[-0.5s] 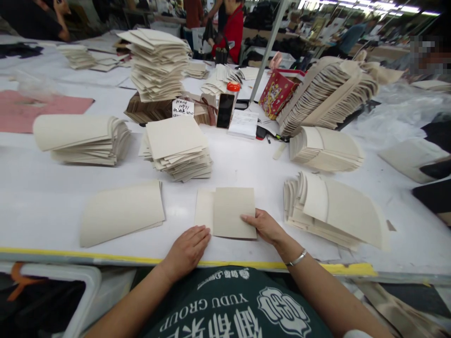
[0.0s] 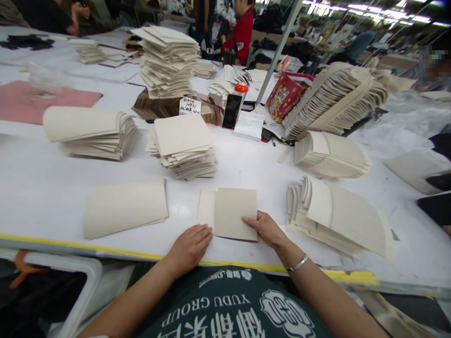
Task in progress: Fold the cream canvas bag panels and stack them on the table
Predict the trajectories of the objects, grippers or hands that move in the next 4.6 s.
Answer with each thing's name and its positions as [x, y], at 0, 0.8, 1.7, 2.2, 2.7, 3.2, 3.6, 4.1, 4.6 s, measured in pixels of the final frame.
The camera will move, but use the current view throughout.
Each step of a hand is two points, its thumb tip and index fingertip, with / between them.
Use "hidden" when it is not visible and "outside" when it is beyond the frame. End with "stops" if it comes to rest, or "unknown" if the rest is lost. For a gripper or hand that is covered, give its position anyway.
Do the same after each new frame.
left hand: [206, 245]/[214, 237] [206, 244]/[214, 237] [210, 244]/[216, 235] [218, 234]/[216, 232] [214, 237]/[216, 231] [217, 239]/[220, 233] [219, 235]/[220, 231] [228, 233]/[219, 233] [253, 236]/[257, 235]
right hand: [245, 219]/[240, 215] [244, 218]/[240, 216] [243, 217]/[241, 214] [244, 216]/[241, 213] [245, 216]/[241, 213] [245, 217]/[242, 213] [253, 216]/[257, 220] [251, 215]/[253, 216] [251, 215]/[254, 216]

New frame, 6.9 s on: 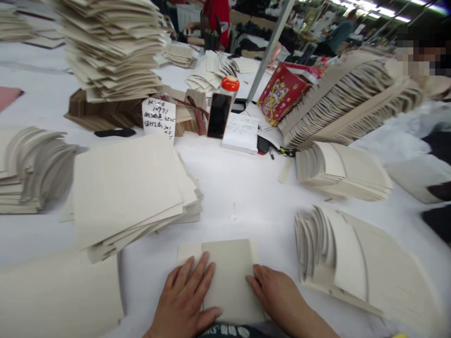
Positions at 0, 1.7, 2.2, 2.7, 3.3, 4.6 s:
square cream canvas panel: [230, 280] outside hidden hidden hidden hidden
long cream canvas panel: [218, 281] [275, 292] outside outside stops
long cream canvas panel: [60, 296] [60, 296] [60, 296] [60, 296] [36, 333] [205, 281]
right hand: [251, 276]/[253, 284] [276, 312]/[286, 266] outside outside/[379, 304] outside/[282, 311] [256, 303]/[252, 265]

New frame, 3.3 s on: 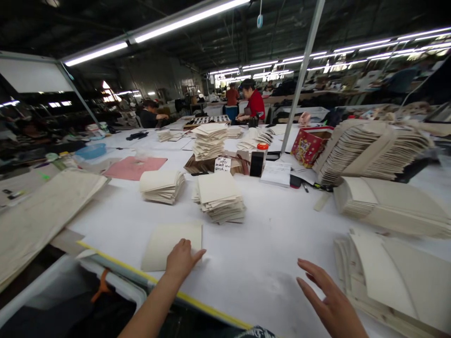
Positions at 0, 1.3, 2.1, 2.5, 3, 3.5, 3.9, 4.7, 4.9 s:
square cream canvas panel: [217, 186] [217, 188] [217, 179] [268, 183] [300, 264] [273, 260] [271, 261] stops
long cream canvas panel: [173, 247] [249, 253] stops
left hand: [198, 249]/[191, 250] [204, 194]/[197, 190] [223, 195]/[219, 179] [236, 200]/[231, 186] [247, 274]/[255, 271] [239, 278]/[248, 278] [236, 283]/[247, 281] stops
right hand: [300, 283]/[297, 265] [271, 234]/[270, 220] [214, 175]/[215, 178] [284, 181]/[276, 177] [309, 265]/[304, 257] [281, 257]/[276, 255] [277, 257]/[273, 255] stops

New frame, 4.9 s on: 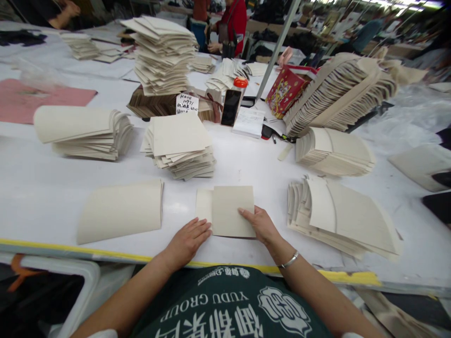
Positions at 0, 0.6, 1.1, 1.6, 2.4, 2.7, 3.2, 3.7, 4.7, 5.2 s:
square cream canvas panel: [234, 211] [234, 210] [237, 208] [238, 207] [242, 207] [240, 205] [241, 207] [239, 212] [229, 206] [230, 196]
left hand: [201, 238]/[212, 233] [215, 237]/[215, 233] [217, 234]/[217, 232] [220, 233]/[221, 230] [223, 232]/[227, 229] [243, 234]/[253, 229] [229, 233]/[233, 227] [216, 234]/[218, 229] [218, 208]/[217, 196] [219, 203]/[219, 196]
right hand: [241, 210]/[238, 207] [240, 209]/[238, 206] [247, 211]/[247, 211] [251, 211]/[253, 210] [252, 212]/[254, 212] [251, 212]/[252, 212] [251, 212]/[253, 212] [251, 209]/[252, 214] [245, 204]/[250, 214] [243, 198]/[244, 198]

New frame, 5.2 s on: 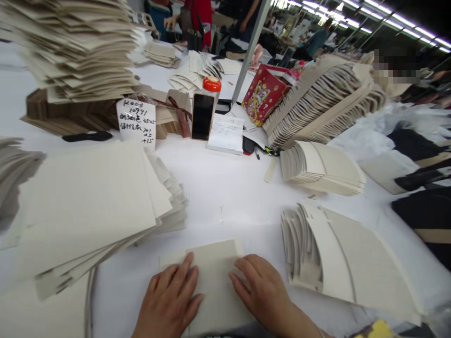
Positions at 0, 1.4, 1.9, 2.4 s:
square cream canvas panel: [215, 284] outside [375, 259] [443, 336]
long cream canvas panel: [204, 286] outside [348, 255] [401, 322]
left hand: [198, 292]/[198, 271] outside unknown
right hand: [235, 275]/[236, 270] outside/[255, 306] outside/[449, 269] outside/[323, 308]

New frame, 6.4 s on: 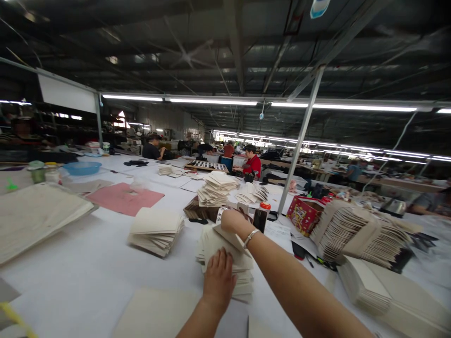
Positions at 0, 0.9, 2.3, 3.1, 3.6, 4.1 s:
square cream canvas panel: [230, 238] [296, 318] outside outside outside outside
left hand: [230, 275]/[230, 256] [299, 326]/[283, 296] outside outside outside outside
right hand: [222, 227]/[221, 226] outside outside outside stops

